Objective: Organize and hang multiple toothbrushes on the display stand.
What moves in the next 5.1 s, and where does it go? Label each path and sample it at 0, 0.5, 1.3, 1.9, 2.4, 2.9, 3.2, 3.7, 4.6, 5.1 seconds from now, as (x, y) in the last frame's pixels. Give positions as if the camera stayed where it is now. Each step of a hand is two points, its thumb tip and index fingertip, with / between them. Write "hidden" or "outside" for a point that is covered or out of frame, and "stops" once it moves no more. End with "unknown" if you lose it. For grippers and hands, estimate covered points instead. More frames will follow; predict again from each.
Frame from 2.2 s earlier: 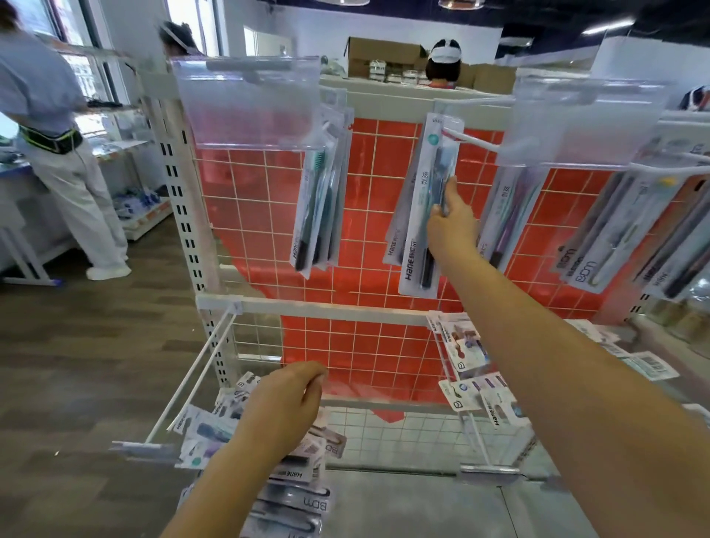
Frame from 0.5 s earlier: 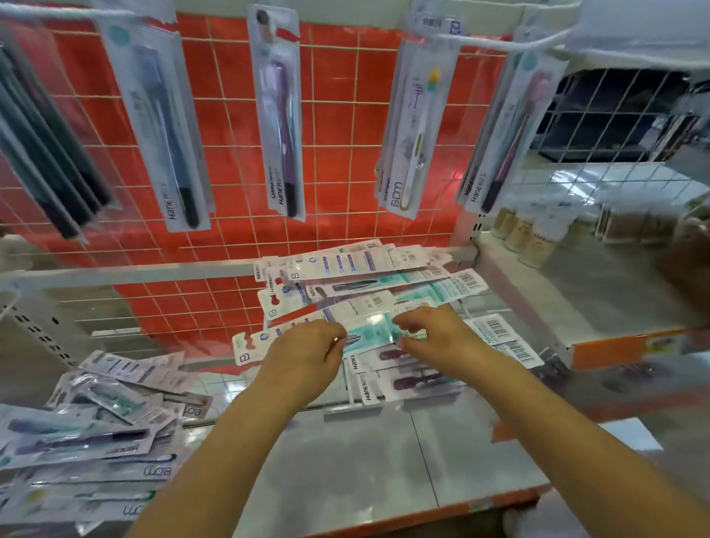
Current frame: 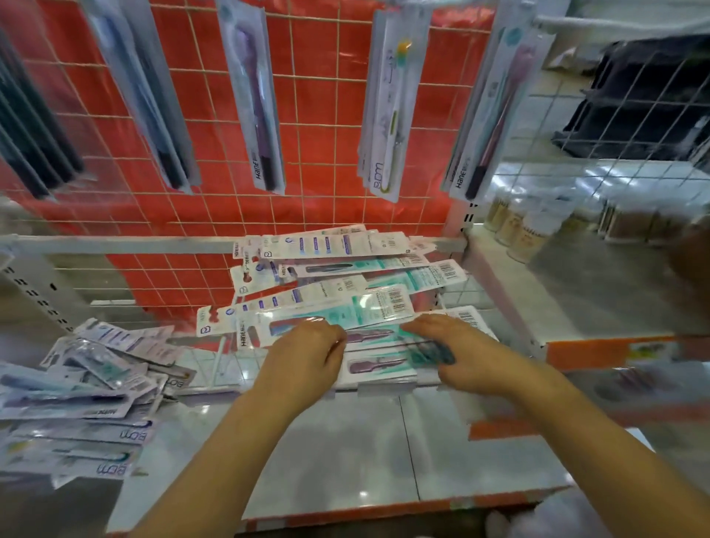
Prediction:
purple toothbrush pack: (405, 358) (413, 361) (417, 341) (418, 336) (437, 279) (460, 271) (446, 271) (366, 264) (44, 79) (135, 67)
purple toothbrush pack: (388, 334) (390, 333) (391, 329) (380, 333) (374, 285) (388, 265) (373, 269) (268, 266) (141, 238) (122, 237)
left hand: (346, 335)/(350, 332) (345, 338)/(349, 334) (325, 313)/(329, 306) (301, 304)/(305, 298) (301, 286)/(310, 282) (412, 322)/(403, 284) (398, 326)/(385, 287) (301, 318)/(286, 293) (172, 293)/(176, 265) (163, 288)/(160, 264)
right hand: (434, 365)/(396, 313) (431, 406)/(412, 349) (425, 367)/(408, 347) (441, 342)/(409, 332) (432, 308)/(427, 301) (412, 302)/(408, 274) (401, 301)/(394, 272) (354, 294)/(351, 271) (224, 171)/(221, 166) (230, 121)/(244, 152)

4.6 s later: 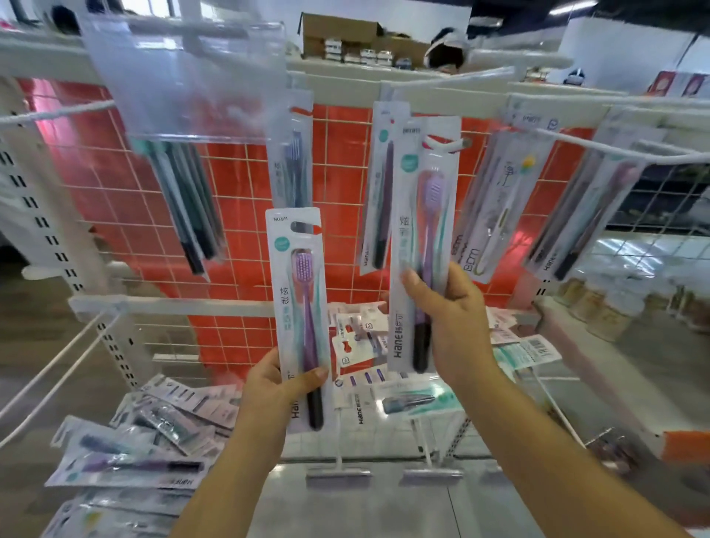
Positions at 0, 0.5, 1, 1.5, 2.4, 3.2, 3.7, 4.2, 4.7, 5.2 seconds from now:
purple toothbrush pack: (424, 244) (391, 201) (393, 197) (403, 199) hidden hidden hidden hidden hidden hidden
purple toothbrush pack: (301, 319) (285, 318) (298, 320) (362, 257) (395, 207) (387, 190) stops
yellow-bristled BOM toothbrush pack: (383, 377) (383, 377) (383, 377) (383, 377) (383, 377) (383, 377) (383, 377) (383, 395) (338, 410) (341, 353)
blue toothbrush pack: (419, 399) (419, 399) (419, 399) (419, 399) (419, 399) (419, 399) (438, 394) (441, 406) (443, 407) (444, 385)
left hand: (329, 374)/(322, 343) (311, 366)/(307, 342) (326, 369)/(318, 344) (386, 318)/(378, 292) (403, 242)/(399, 233) (360, 363)/(350, 366) (332, 386)/(326, 383) (324, 387)/(319, 373) (318, 381)/(315, 371) (337, 378)/(314, 333)
right hand: (403, 270)/(405, 267) (379, 217)/(389, 244) (377, 241)/(415, 242) (410, 345)/(420, 323) (426, 349)/(427, 331) (415, 366)/(410, 345) (400, 429)/(378, 358) (397, 412)/(377, 369) (401, 416)/(374, 364) (393, 377)/(381, 323)

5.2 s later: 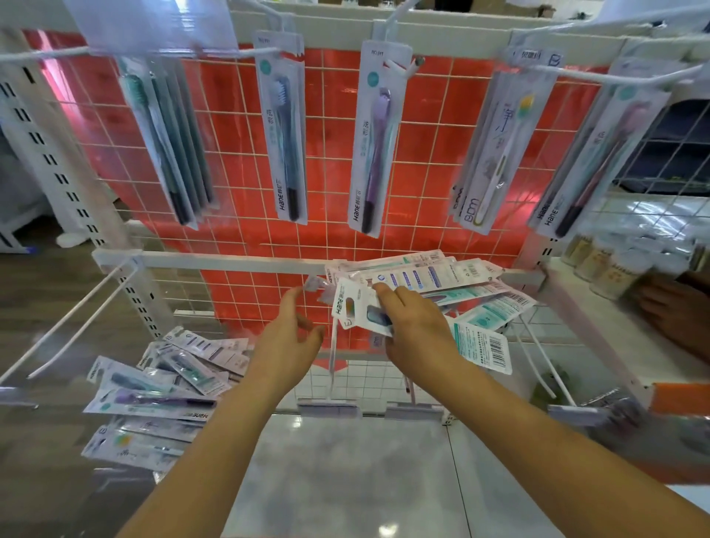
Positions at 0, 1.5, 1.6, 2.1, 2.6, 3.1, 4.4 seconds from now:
yellow-bristled BOM toothbrush pack: (322, 288) (293, 289) (280, 291) (161, 291) (115, 277) (132, 270) (173, 295)
blue toothbrush pack: (427, 327) (393, 322) (381, 318) (284, 260) (245, 177) (272, 164) (282, 139)
left hand: (328, 320)/(308, 279) (336, 335)/(337, 312) (327, 337)/(330, 311) (234, 337)/(249, 314) (191, 325)/(208, 305) (195, 317)/(215, 302) (214, 339)/(235, 314)
right hand: (380, 322)/(371, 271) (388, 308)/(361, 278) (371, 302)/(350, 280) (255, 241)/(251, 215) (214, 144)/(222, 126) (243, 125)/(250, 117) (251, 295)/(249, 295)

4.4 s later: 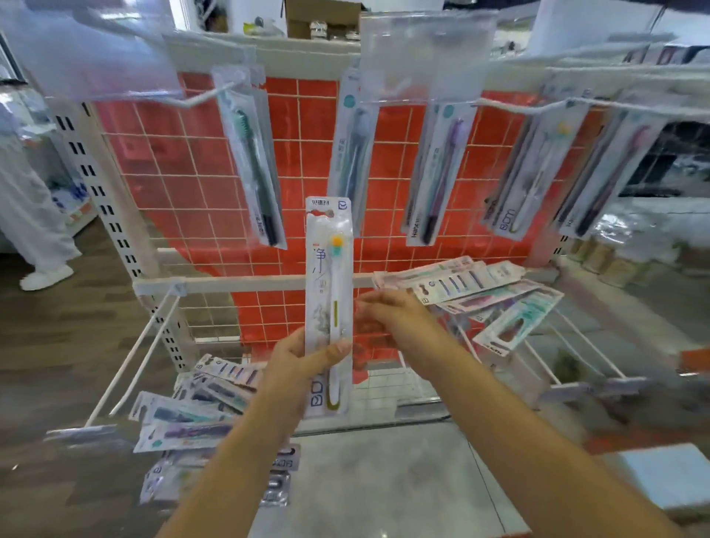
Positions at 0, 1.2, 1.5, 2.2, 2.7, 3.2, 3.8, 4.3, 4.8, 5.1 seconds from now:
yellow-bristled BOM toothbrush pack: (330, 307) outside outside (616, 207) (560, 173) (553, 160) stops
blue toothbrush pack: (488, 297) (488, 297) (488, 297) (488, 297) (488, 297) (488, 297) (488, 297) (501, 312) (512, 322) (519, 331)
pink toothbrush pack: (518, 319) (518, 319) (518, 319) (518, 319) (518, 319) (518, 319) (518, 319) (535, 321) (550, 324) (560, 334)
left hand: (350, 347)/(350, 325) (634, 467)/(610, 452) (569, 411)/(553, 404) (495, 336)/(492, 334) (446, 321)/(444, 327) (456, 327)/(455, 331) (475, 336)/(472, 337) (461, 344)/(463, 347) (455, 343)/(455, 348) (453, 345)/(455, 347)
right hand: (354, 306)/(350, 307) outside (661, 271)/(655, 274) (584, 214)/(592, 212) (554, 185)/(570, 172) (531, 217)/(551, 213) (514, 332)/(490, 284) (515, 343)/(500, 310) (532, 347)/(512, 322) (537, 355)/(519, 328)

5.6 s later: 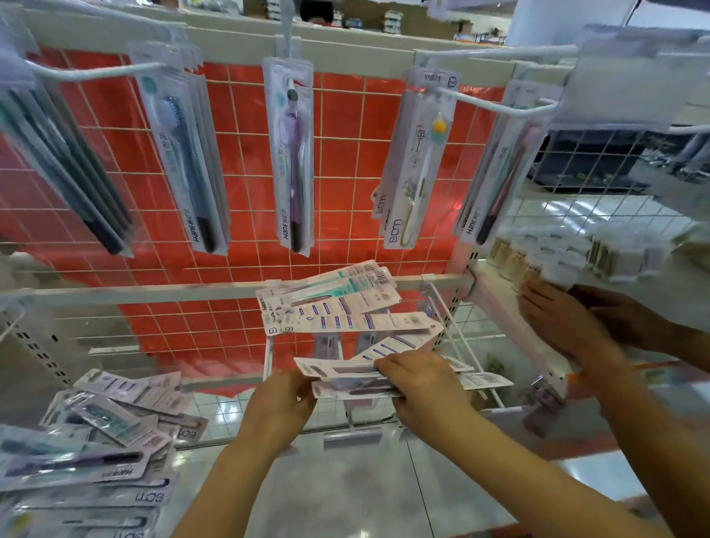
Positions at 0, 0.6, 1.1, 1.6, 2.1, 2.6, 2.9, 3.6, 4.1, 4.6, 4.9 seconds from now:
blue toothbrush pack: (372, 369) (318, 380) (301, 359) (349, 303) (342, 315) (298, 309) (271, 305) (138, 222) (173, 176) (179, 170) (179, 170)
pink toothbrush pack: (399, 386) (352, 400) (330, 382) (380, 336) (391, 330) (388, 342) (354, 339) (254, 357) (260, 354) (246, 352) (261, 351)
left hand: (311, 383)/(317, 376) (254, 397)/(257, 384) (267, 382)/(273, 370) (355, 376)/(340, 336) (335, 375)/(333, 352) (310, 367)/(302, 345) (281, 373)/(277, 345) (156, 311)/(149, 271) (179, 239)/(143, 205) (186, 260)/(153, 234) (226, 360)/(249, 331)
right hand: (402, 402)/(379, 369) (348, 459)/(328, 410) (341, 404)/(331, 382) (352, 334)/(347, 320) (365, 320)/(364, 297) (366, 321)/(363, 299) (333, 321)/(327, 297) (250, 332)/(247, 305) (254, 322)/(255, 299) (251, 317)/(242, 289) (263, 325)/(254, 286)

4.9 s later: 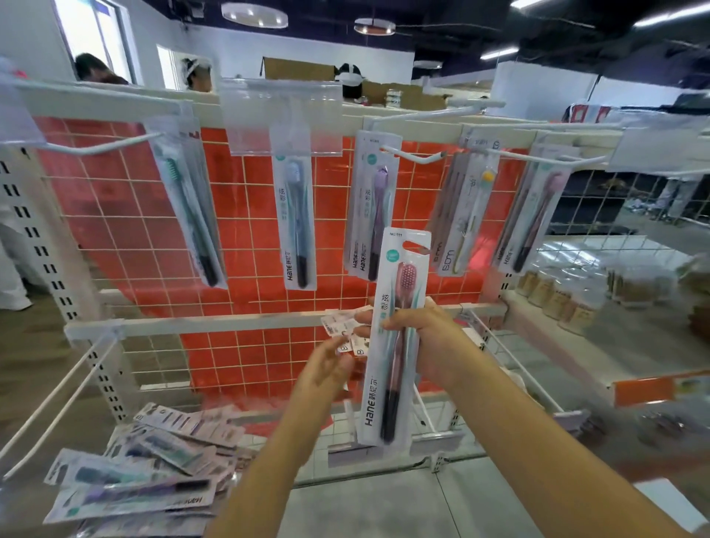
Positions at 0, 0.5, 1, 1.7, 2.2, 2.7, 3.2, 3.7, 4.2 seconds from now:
pink toothbrush pack: (394, 338) (377, 330) (372, 321) (506, 301) (577, 269) (591, 237) (537, 216) stops
yellow-bristled BOM toothbrush pack: (485, 355) (485, 355) (485, 355) (485, 355) (485, 355) (485, 355) (485, 355) (485, 355) (459, 352)
left hand: (363, 347)/(356, 336) (389, 390)/(380, 355) (389, 380)/(381, 344) (541, 354)/(532, 324) (614, 326)/(614, 300) (614, 291)/(603, 279) (566, 247)/(531, 233) (522, 339)/(504, 335) (443, 368)/(435, 351)
right hand: (378, 325)/(364, 296) (377, 322)/(371, 305) (411, 342)/(405, 327) (536, 312)/(528, 314) (636, 337)/(609, 322) (664, 342)/(627, 321) (642, 334)/(613, 319) (605, 354)/(582, 343) (486, 379)/(473, 344)

